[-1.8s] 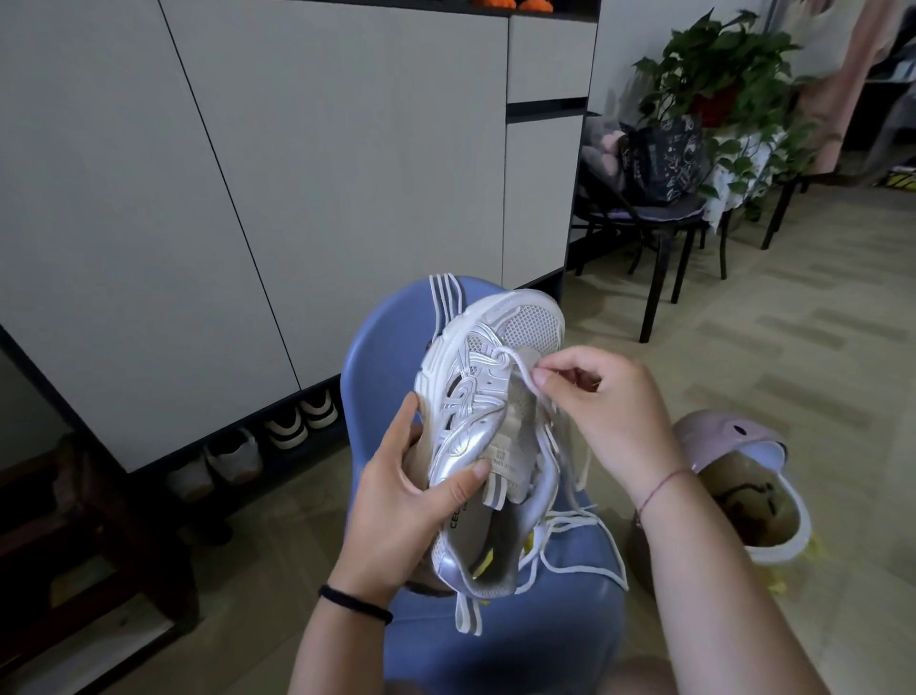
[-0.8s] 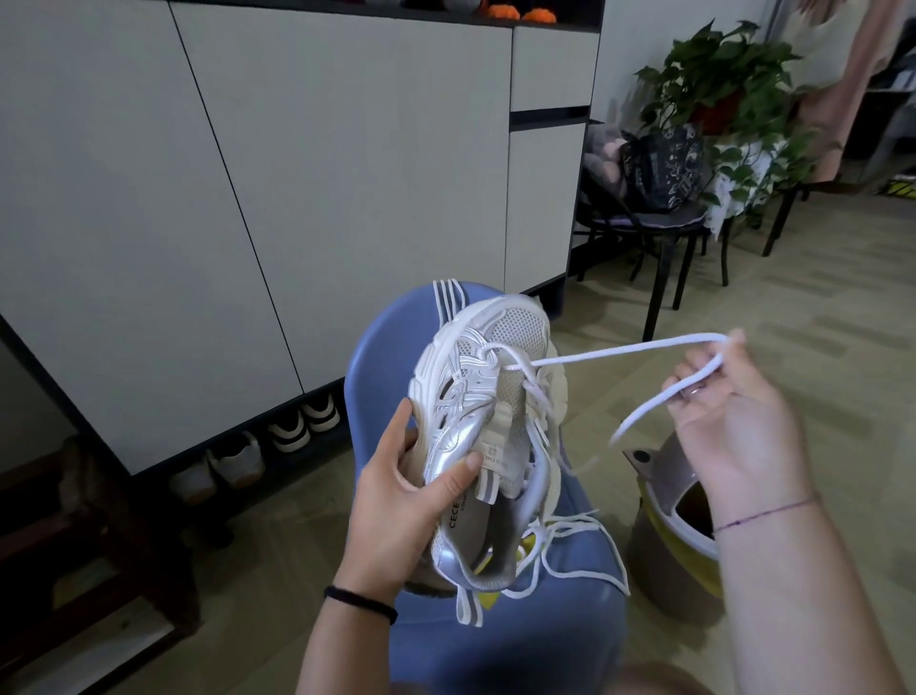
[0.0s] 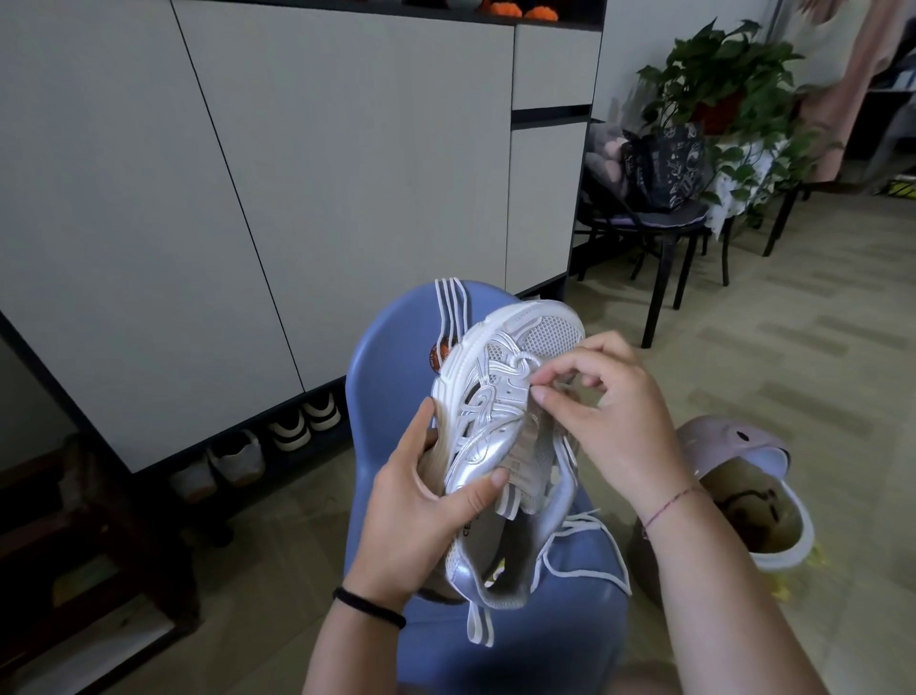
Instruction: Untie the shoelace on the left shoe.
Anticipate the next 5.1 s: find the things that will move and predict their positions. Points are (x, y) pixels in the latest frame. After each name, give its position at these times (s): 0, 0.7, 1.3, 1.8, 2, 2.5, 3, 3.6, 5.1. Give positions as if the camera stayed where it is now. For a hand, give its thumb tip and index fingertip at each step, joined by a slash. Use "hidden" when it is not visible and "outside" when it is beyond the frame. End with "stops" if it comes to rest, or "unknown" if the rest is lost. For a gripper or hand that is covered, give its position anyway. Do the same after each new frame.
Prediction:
white and silver sneaker: (504, 447) (500, 445) (431, 416) (486, 429) (488, 428) (400, 408) (424, 406) (426, 408) (477, 427)
white shoelace: (530, 373) (532, 363) (666, 437) (538, 384) (540, 384) (625, 374) (551, 425) (548, 440) (577, 355)
left hand: (512, 482)/(438, 391) (508, 475)/(447, 391) (428, 428)/(385, 391) (468, 461)/(427, 395) (476, 455)/(429, 394) (385, 420)/(365, 391) (416, 419)/(376, 387) (418, 422)/(378, 391) (461, 444)/(426, 400)
right hand: (534, 391)/(535, 383) (536, 374)/(540, 384) (746, 329)/(734, 344) (551, 355)/(546, 378) (550, 358)/(545, 388) (722, 349)/(711, 350) (578, 386)/(589, 420) (563, 411)/(576, 445) (549, 345)/(566, 341)

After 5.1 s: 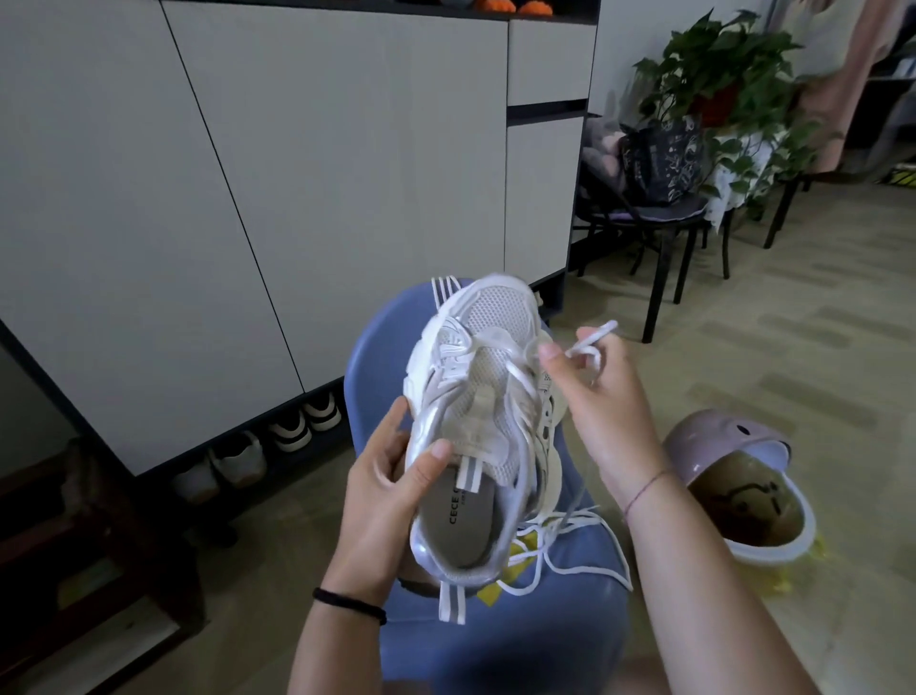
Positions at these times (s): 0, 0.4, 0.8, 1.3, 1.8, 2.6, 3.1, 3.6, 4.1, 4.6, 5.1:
white and silver sneaker: (474, 426) (486, 431) (485, 425) (443, 411) (474, 419) (493, 425) (485, 425) (447, 417) (402, 459) (386, 436) (409, 435)
white shoelace: (572, 351) (569, 361) (574, 350) (594, 396) (565, 351) (571, 348) (572, 352) (577, 421) (549, 446) (565, 442) (552, 442)
left hand: (457, 443)/(423, 399) (470, 448)/(436, 399) (463, 450)/(433, 395) (427, 426)/(395, 391) (452, 442)/(421, 393) (473, 448)/(439, 400) (464, 447)/(428, 395) (431, 444)/(402, 397) (407, 509)/(397, 455) (392, 500)/(383, 436) (406, 493)/(401, 432)
right hand: (544, 342)/(562, 337) (532, 348)/(558, 375) (567, 337)/(575, 374) (650, 342)/(651, 360) (579, 330)/(567, 355) (549, 342)/(564, 373) (581, 333)/(577, 374) (570, 349)/(575, 394) (535, 395)/(538, 425) (548, 395)/(549, 420) (536, 395)/(538, 421)

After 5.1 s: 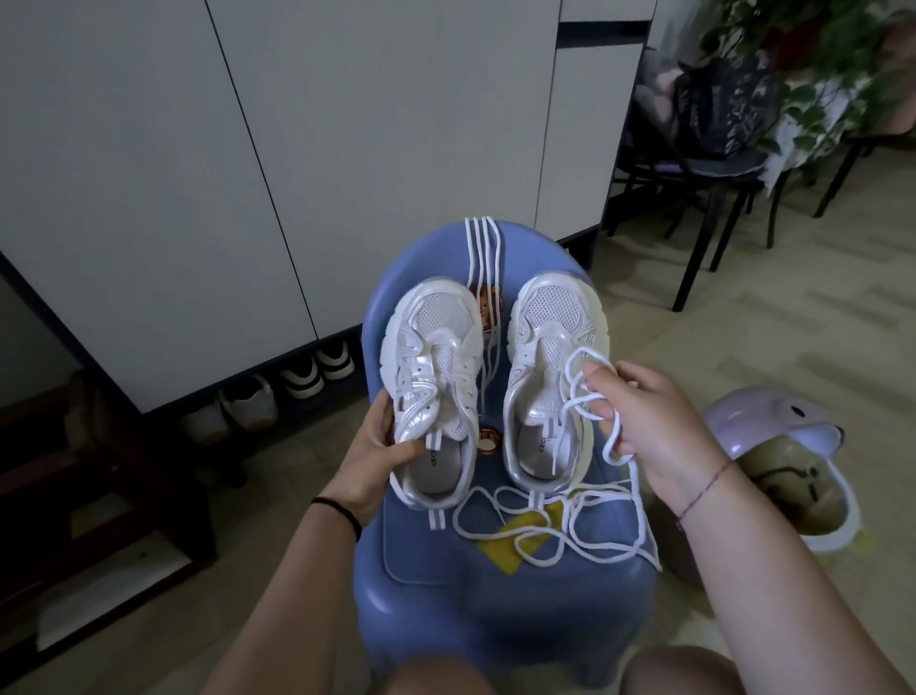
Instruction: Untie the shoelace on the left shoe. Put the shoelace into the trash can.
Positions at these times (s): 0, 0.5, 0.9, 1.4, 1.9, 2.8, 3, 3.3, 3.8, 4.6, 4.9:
white shoelace: (598, 413) (606, 411) (602, 419) (612, 511) (581, 505) (637, 449) (652, 454) (650, 459) (760, 439) (798, 473) hidden
white shoelace: (547, 523) (547, 523) (547, 523) (547, 523) (536, 511) (633, 478) (632, 473) (625, 480) (759, 457) (797, 478) hidden
left hand: (426, 454)/(423, 388) (452, 445)/(433, 384) (458, 450)/(401, 394) (513, 546)/(521, 522) (530, 549)/(534, 518) (673, 531)/(672, 520) (640, 516)/(632, 534) (564, 431)/(598, 448) (735, 427)/(781, 430) (791, 463)/(774, 466) (797, 469)/(770, 467)
right hand: (583, 358)/(584, 388) (590, 358)/(595, 389) (585, 372)/(587, 394) (589, 478)/(595, 491) (569, 524)/(580, 506) (639, 379)/(596, 394) (659, 369)/(643, 384) (651, 378)/(655, 407) (781, 369)/(756, 362) (816, 471)/(797, 467) (811, 478)/(795, 461)

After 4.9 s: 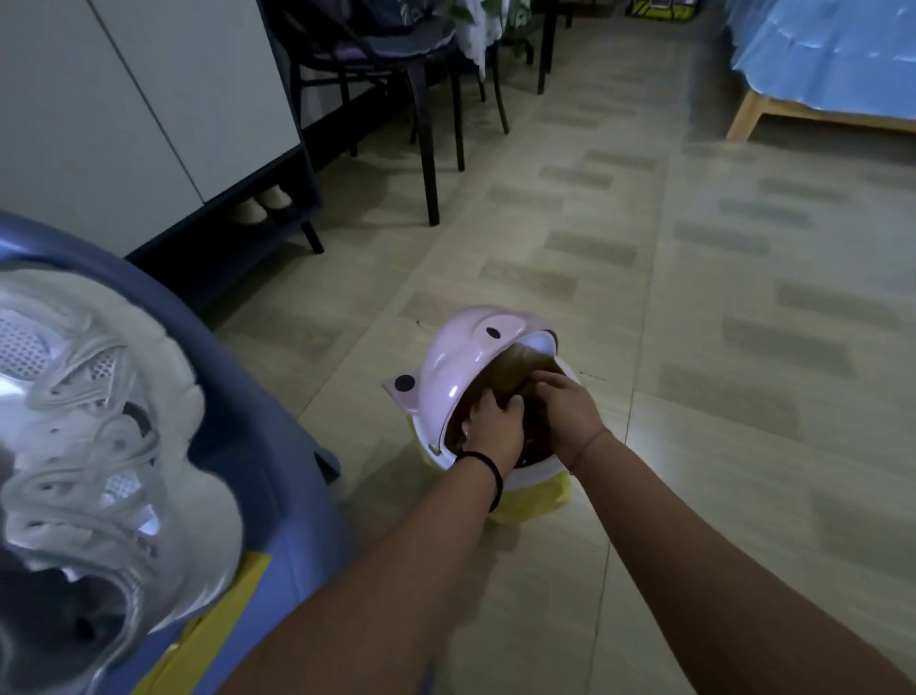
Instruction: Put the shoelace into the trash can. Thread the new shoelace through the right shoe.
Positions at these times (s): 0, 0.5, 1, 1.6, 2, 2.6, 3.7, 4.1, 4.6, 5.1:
left hand: (522, 390)/(507, 389) (350, 444)/(391, 452) outside outside outside outside unknown
right hand: (540, 389)/(526, 374) (400, 399)/(384, 415) (8, 471)/(115, 431) outside outside outside unknown

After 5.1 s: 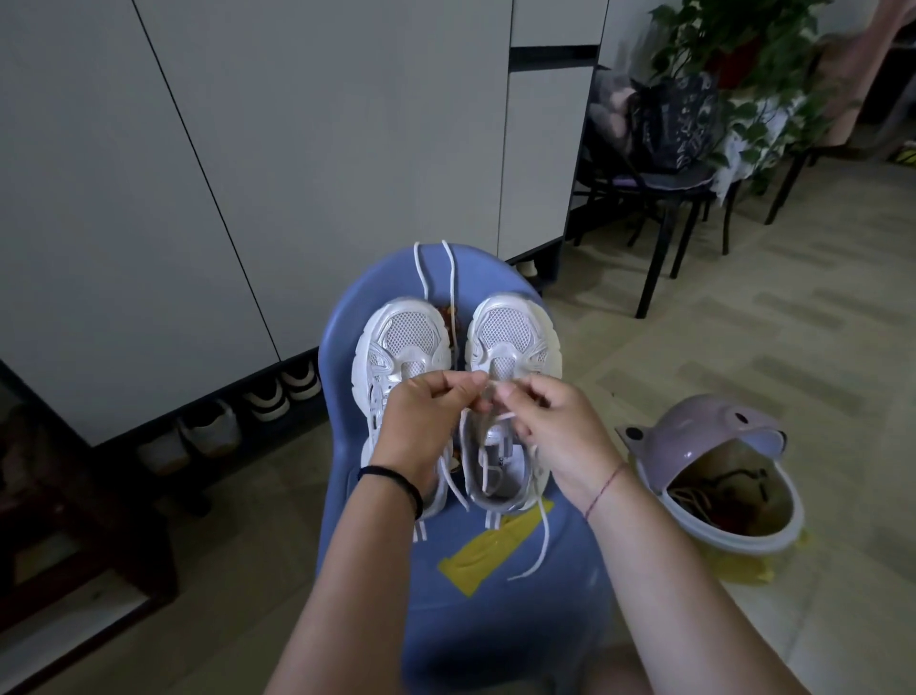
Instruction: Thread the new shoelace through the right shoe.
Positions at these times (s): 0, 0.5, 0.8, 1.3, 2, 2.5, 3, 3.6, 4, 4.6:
white shoelace: (501, 420) (488, 393) (512, 393) (514, 408) (535, 418) (542, 411) (542, 408) (539, 404) (535, 412) (533, 416)
left hand: (480, 378)/(486, 385) (457, 403)/(469, 401) (469, 411)/(472, 418) (448, 403)/(453, 411) (489, 364)/(504, 383) (507, 357)/(528, 364) (488, 346)/(518, 357) (488, 347)/(519, 353) (484, 344)/(508, 356) (482, 341)/(509, 356)
right hand: (496, 383)/(489, 399) (485, 385)/(500, 408) (504, 371)/(513, 407) (526, 381)/(556, 340) (542, 379)/(533, 376) (536, 358)/(532, 363) (536, 356)/(535, 363) (529, 353)/(530, 354) (512, 361)/(528, 358) (528, 364)/(528, 357)

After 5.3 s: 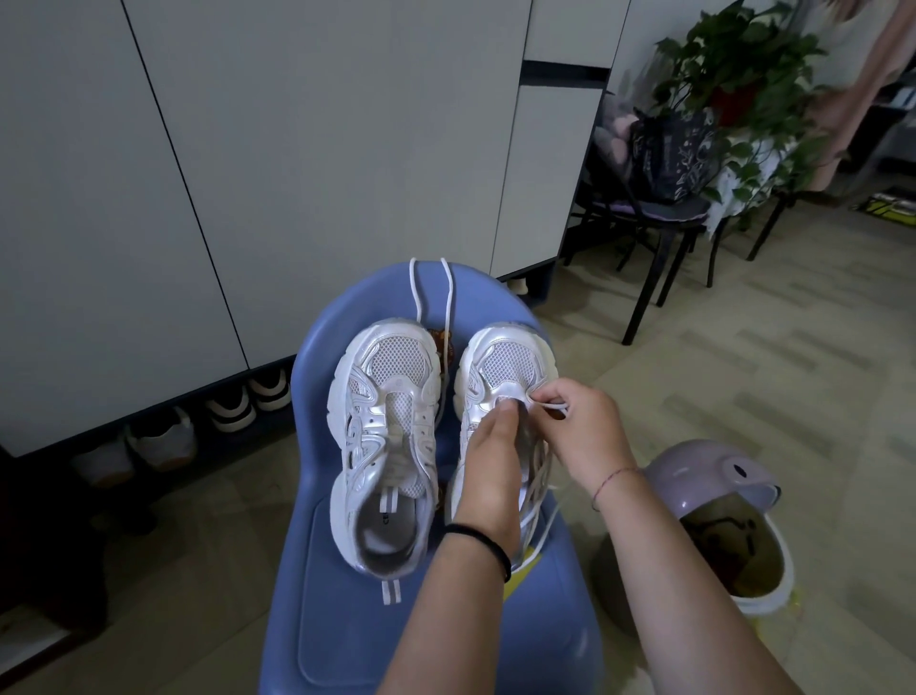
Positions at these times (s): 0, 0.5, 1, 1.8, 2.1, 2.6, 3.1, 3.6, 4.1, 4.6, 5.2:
white and silver sneaker: (505, 423) (509, 425) (510, 424) (508, 423) (509, 424) (506, 443) (502, 448) (508, 447) (504, 447) (499, 447) (510, 448)
white shoelace: (541, 451) (536, 453) (534, 453) (533, 453) (534, 456) (542, 465) (470, 406) (530, 419) (517, 403) (461, 390) (498, 409)
left hand: (514, 408)/(540, 406) (509, 405)/(519, 406) (511, 404)/(519, 407) (525, 418)/(525, 410) (519, 418)/(526, 417) (479, 418)/(492, 421) (255, 408)/(277, 399) (512, 403)/(506, 394) (498, 391)/(501, 402) (356, 348)/(362, 352) (511, 408)/(501, 402)

